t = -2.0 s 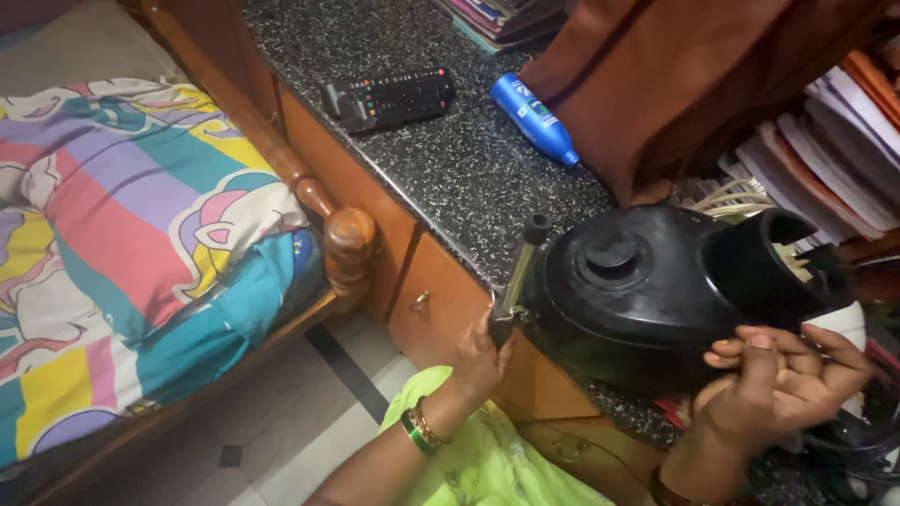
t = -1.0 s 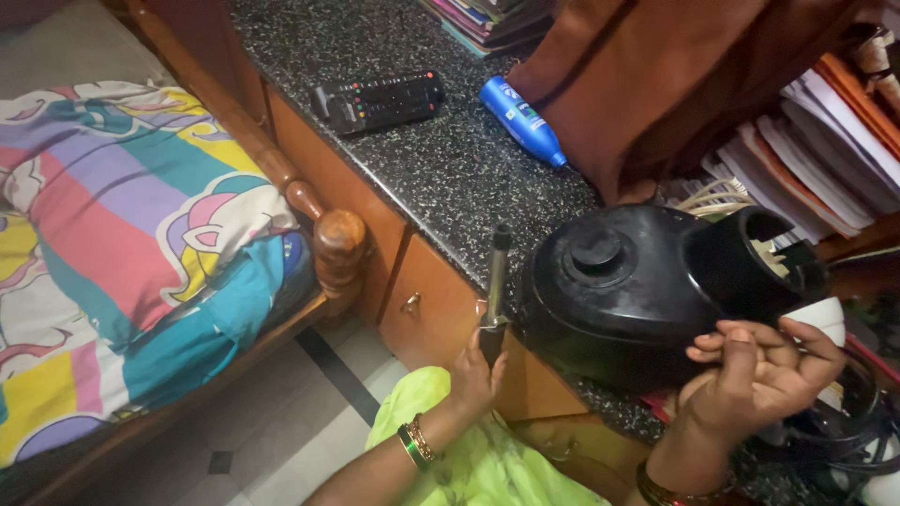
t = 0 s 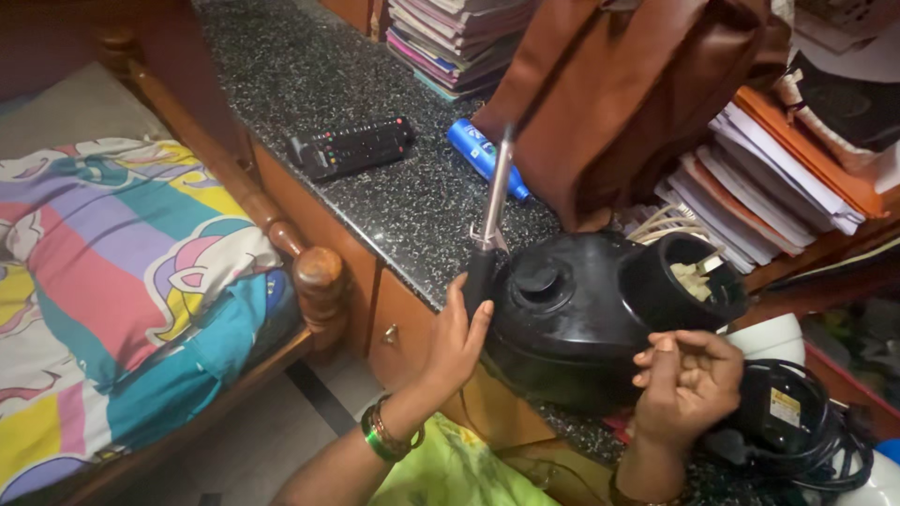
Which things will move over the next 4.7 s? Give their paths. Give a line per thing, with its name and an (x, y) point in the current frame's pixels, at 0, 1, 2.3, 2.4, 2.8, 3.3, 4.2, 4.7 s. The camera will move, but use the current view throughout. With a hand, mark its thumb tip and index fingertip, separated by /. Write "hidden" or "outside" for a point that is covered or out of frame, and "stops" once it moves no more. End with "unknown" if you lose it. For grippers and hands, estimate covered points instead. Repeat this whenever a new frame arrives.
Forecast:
curling iron with black handle: (487, 242) (482, 245) (564, 189) (560, 188) (580, 200) (646, 202) (633, 201) (635, 199)
left hand: (487, 304)/(464, 273) (480, 307)/(469, 287) (531, 231)/(516, 225) (530, 227)/(515, 221) (540, 238)/(527, 228) (614, 223)/(583, 216) (593, 224)/(570, 210) (594, 224)/(571, 211)
right hand: (668, 336)/(689, 333) (672, 340)/(690, 336) (665, 343)/(681, 338) (662, 343)/(681, 339) (661, 346)/(677, 342) stops

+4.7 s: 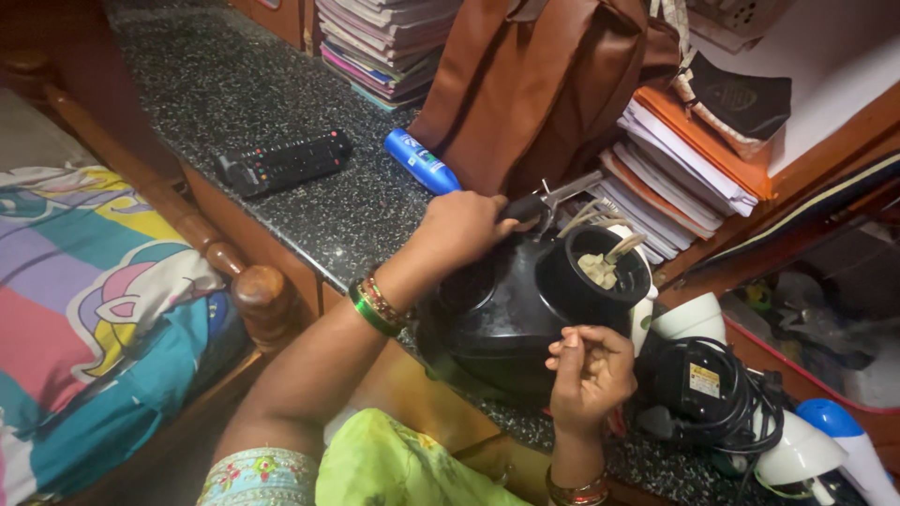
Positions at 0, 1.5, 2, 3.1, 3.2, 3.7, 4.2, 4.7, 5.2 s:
curling iron with black handle: (548, 200) (616, 431) (655, 398) outside outside (602, 487) (498, 420) (605, 452) (564, 365)
red and beige cloth: (615, 419) (615, 419) (615, 419) (615, 419) (615, 419) (615, 419) (584, 421) (653, 487) outside
left hand: (514, 225)/(495, 214) (531, 460)/(568, 423) (519, 391)/(534, 361) (553, 481)/(562, 451) (576, 490)/(580, 447) outside/(539, 472) (473, 473)/(474, 430) (566, 475)/(582, 478) (571, 428)/(580, 421)
right hand: (573, 334)/(586, 329) (621, 432)/(656, 406) (660, 400)/(686, 373) outside/(701, 499) outside outside/(615, 471) (588, 418)/(598, 406) (635, 476)/(635, 457) outside

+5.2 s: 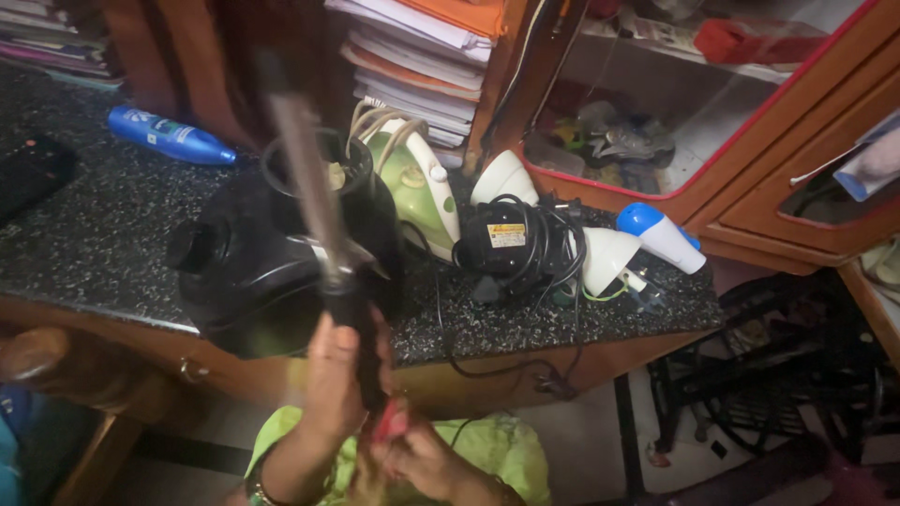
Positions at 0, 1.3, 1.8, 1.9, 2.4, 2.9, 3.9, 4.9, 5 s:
curling iron with black handle: (342, 273) (704, 195) (601, 208) (602, 206) (579, 202) stops
red and beige cloth: (391, 420) (778, 443) (768, 427) (752, 403) (523, 243) (366, 268) (327, 160) (185, 174) (143, 180)
left hand: (345, 330)/(374, 317) (619, 196)/(654, 155) (563, 205)/(583, 182) (562, 216)/(577, 182) (234, 191)/(203, 165) (234, 199)/(217, 174) (207, 209)/(207, 196) (171, 242)/(101, 220) (163, 251)/(97, 238)
right hand: (378, 447)/(375, 425) (824, 457)/(805, 448) (835, 455)/(849, 436) (817, 445)/(833, 424) (568, 281)/(543, 227) (373, 257)/(384, 222) (337, 160)/(339, 99) (207, 261)/(189, 243) (162, 264)/(139, 239)

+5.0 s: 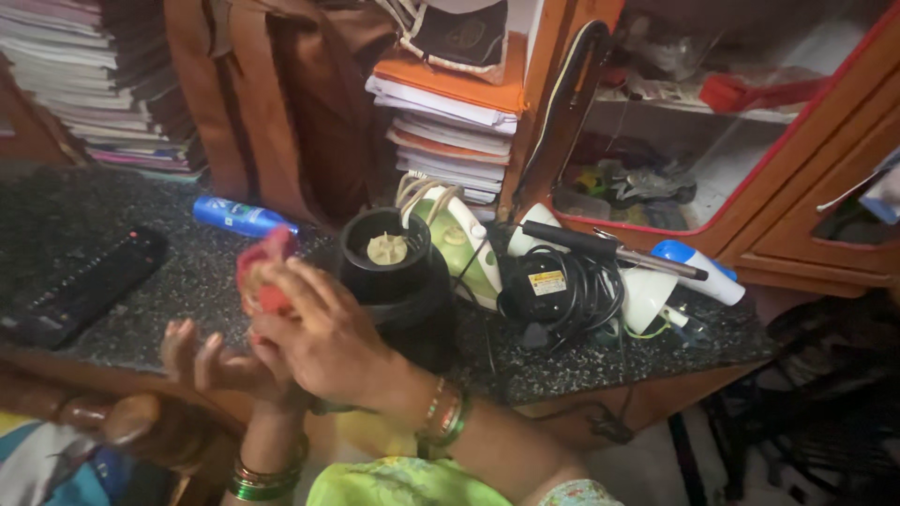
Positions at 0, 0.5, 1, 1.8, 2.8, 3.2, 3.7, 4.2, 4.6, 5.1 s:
red and beige cloth: (267, 275) (283, 305) (302, 285) (263, 413) (450, 343) (442, 378) (474, 317) (392, 235) (400, 233) (397, 230)
left hand: (274, 330)/(227, 324) (231, 368)/(185, 373) (235, 407)/(215, 399) (190, 450)/(188, 446) (295, 368)/(299, 359) (447, 283)/(433, 252) (430, 276)/(379, 226) (401, 296)/(371, 232) (399, 294)/(378, 229) (399, 300)/(380, 232)
right hand: (279, 341)/(263, 322) (295, 353)/(273, 346) (304, 344)/(301, 332) (295, 466)/(298, 456) (445, 364)/(454, 335) (437, 393)/(434, 370) (475, 336)/(478, 321) (403, 240)/(402, 223) (405, 244)/(417, 244) (408, 238)/(402, 218)

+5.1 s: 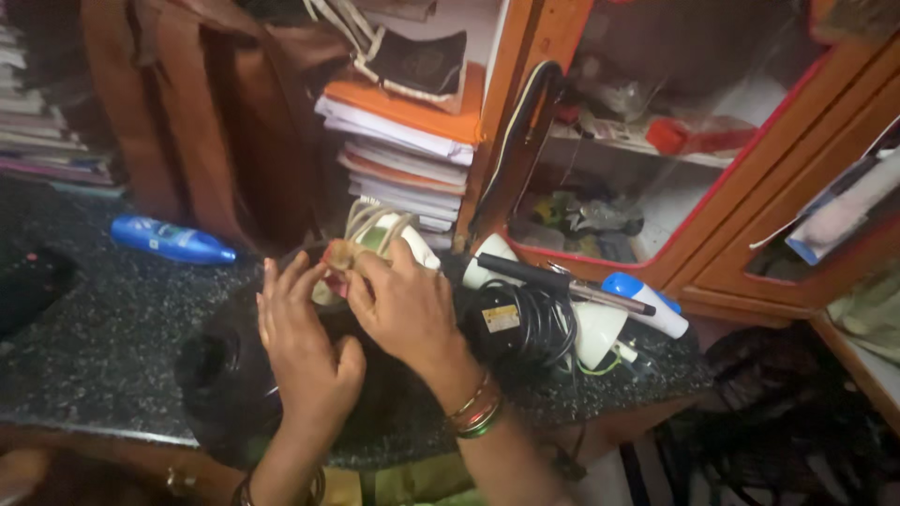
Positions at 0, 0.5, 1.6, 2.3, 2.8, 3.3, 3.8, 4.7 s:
red and beige cloth: (339, 266) (351, 259) (284, 262) (302, 291) (332, 291) (291, 264) (302, 266) (331, 255)
left hand: (340, 341)/(319, 268) (347, 336)/(320, 264) (334, 332)/(267, 292) (341, 333)/(298, 288) (352, 330)/(308, 287) (357, 344)/(335, 289) (358, 347)/(335, 291) (351, 345)/(329, 290)
right hand: (350, 274)/(346, 252) (367, 277)/(350, 239) (286, 303)/(287, 287) (302, 321)/(318, 311) (327, 336)/(334, 311) (322, 295)/(315, 284) (311, 313)/(301, 285) (323, 266)/(333, 255)

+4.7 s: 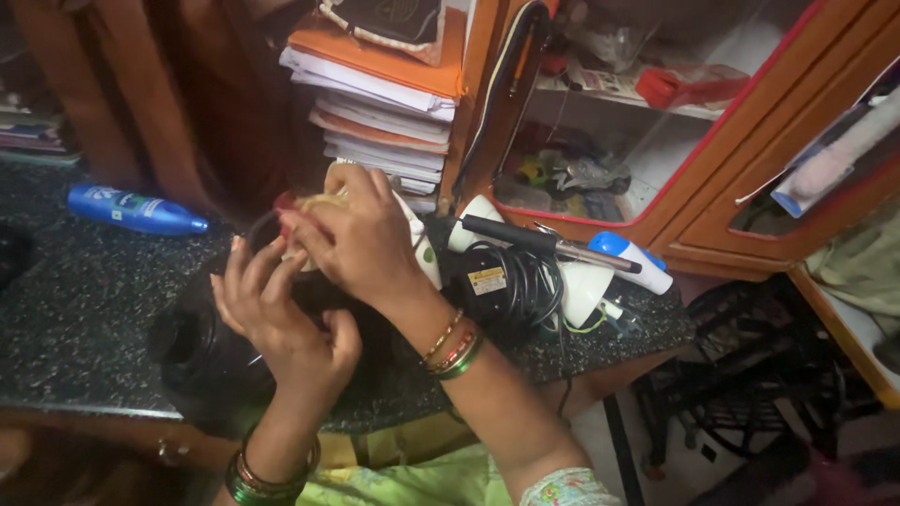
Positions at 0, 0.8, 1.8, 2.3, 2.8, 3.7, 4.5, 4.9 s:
red and beige cloth: (298, 215) (312, 235) (298, 250) (354, 236) (274, 217) (303, 240) (357, 259) (314, 266)
left hand: (326, 311)/(296, 253) (332, 305)/(306, 257) (319, 312)/(272, 264) (309, 310)/(262, 270) (311, 309)/(255, 274) (312, 313)/(269, 280) (274, 377)/(228, 339) (278, 386)/(244, 347)
right hand: (290, 228)/(301, 215) (306, 270)/(316, 248) (292, 265)/(299, 260) (365, 162)/(341, 180) (262, 246)/(282, 213) (292, 281)/(307, 259) (243, 286)/(225, 258) (285, 290)/(318, 272)

